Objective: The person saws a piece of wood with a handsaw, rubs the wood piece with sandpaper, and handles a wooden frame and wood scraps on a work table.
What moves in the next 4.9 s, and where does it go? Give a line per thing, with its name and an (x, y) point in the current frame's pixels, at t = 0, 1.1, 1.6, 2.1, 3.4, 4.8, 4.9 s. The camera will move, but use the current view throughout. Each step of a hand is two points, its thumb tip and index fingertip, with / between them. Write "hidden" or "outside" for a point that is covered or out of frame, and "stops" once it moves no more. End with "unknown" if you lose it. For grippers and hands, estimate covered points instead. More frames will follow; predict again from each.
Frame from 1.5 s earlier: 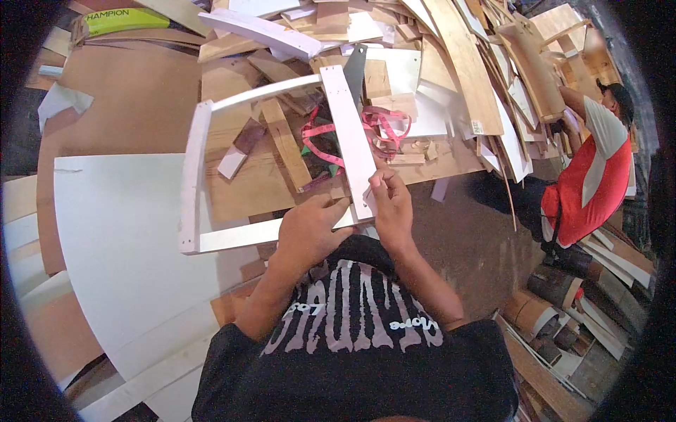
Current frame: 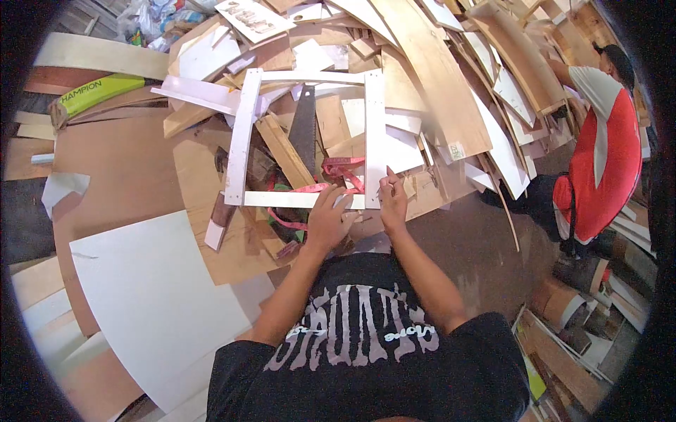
left hand: (354, 216)/(350, 196) (238, 253)/(238, 245) (228, 251)/(231, 244) (264, 249)/(264, 239) (315, 250)/(313, 238) (251, 256)/(251, 252) (245, 257)/(245, 253)
right hand: (383, 180)/(381, 180) (278, 229)/(281, 231) (262, 252)/(264, 249) (291, 245)/(297, 243) (324, 240)/(330, 233) (349, 203)/(364, 196) (348, 203)/(364, 195)

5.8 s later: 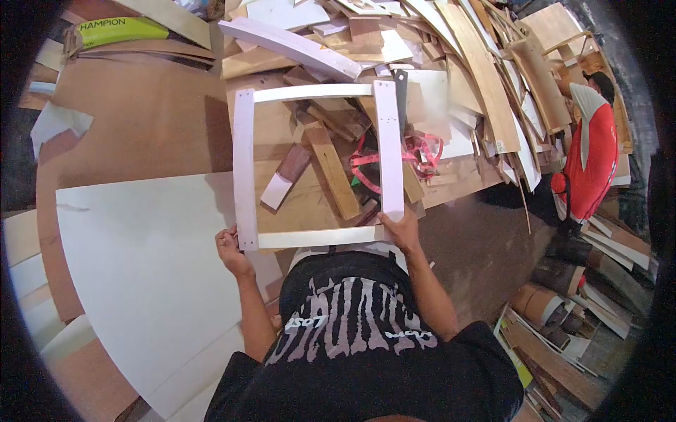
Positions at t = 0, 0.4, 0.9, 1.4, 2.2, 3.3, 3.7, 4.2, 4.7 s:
white wooden frame: (319, 165) (296, 181) (315, 154) (430, 130) (482, 125) stops
long wooden block: (409, 181) (409, 181) (409, 181) (409, 181) (409, 181) (400, 137) (325, 152) (310, 164) (310, 164)
pink measuring tape: (414, 156) (414, 156) (414, 156) (414, 156) (414, 156) (414, 156) (398, 166) (385, 169) (388, 195)
left hand: (224, 234)/(231, 232) (233, 256)/(239, 257) (230, 218)/(237, 219) (338, 136)/(338, 140) (451, 135)/(448, 138) (362, 193)/(354, 198) (324, 196)/(317, 203) (342, 203)/(326, 192) (355, 199)/(346, 194)
right hand: (378, 214)/(389, 205) (362, 217)/(372, 204) (379, 196)/(391, 186) (458, 200)/(465, 200) (493, 171)/(494, 174) (390, 190)/(406, 170) (338, 214)/(352, 187) (378, 183)/(382, 166) (385, 198)/(389, 196)

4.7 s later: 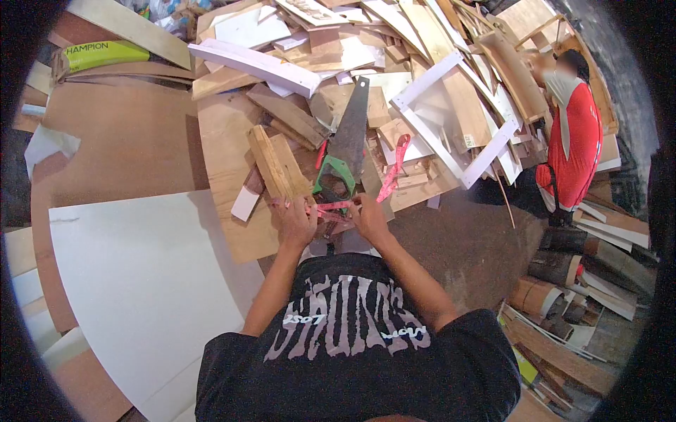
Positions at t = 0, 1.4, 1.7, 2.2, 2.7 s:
green-handled handsaw: (348, 142) (424, 37) (423, 29) stops
pink measuring tape: (354, 200) (382, 191) stops
left hand: (315, 206)/(307, 202) (420, 60)/(408, 51) (414, 67)/(401, 61) (345, 173)/(334, 175) (335, 187)/(331, 188)
right hand: (348, 204)/(353, 202) (432, 53)/(430, 63) (427, 43)/(421, 45) (373, 154)/(375, 133) (349, 170)/(359, 138)

